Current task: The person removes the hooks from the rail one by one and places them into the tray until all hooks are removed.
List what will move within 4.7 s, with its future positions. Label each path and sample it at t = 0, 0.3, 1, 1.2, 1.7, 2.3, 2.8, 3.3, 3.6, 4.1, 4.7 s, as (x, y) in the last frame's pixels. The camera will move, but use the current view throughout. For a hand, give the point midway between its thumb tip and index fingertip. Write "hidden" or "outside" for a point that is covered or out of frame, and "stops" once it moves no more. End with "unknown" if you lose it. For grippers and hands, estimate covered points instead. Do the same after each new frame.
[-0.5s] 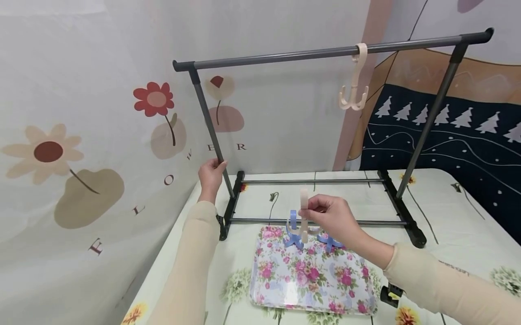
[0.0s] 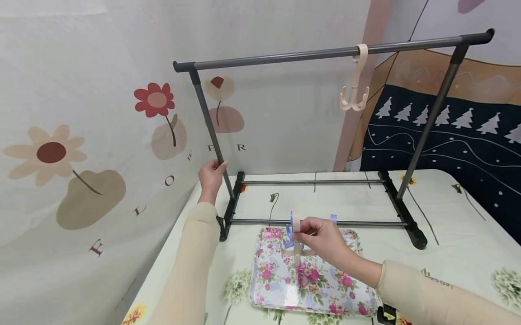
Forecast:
beige plastic multi-prong hook: (297, 241) (293, 250) (291, 258) stops
right hand: (287, 238) (283, 250) (281, 257) (281, 257) (279, 256) (284, 252) (295, 235) (305, 207) (310, 193) (320, 170) unknown

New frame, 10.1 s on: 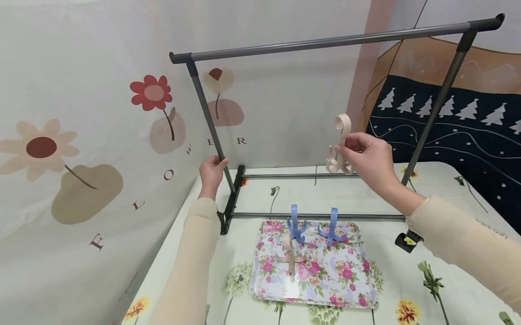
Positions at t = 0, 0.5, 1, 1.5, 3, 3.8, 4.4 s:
beige plastic multi-prong hook: (341, 145) (333, 167) (329, 184) (328, 205) (326, 247) (326, 252) hidden
right hand: (332, 144) (325, 164) (320, 183) (319, 204) (317, 245) (316, 250) unknown

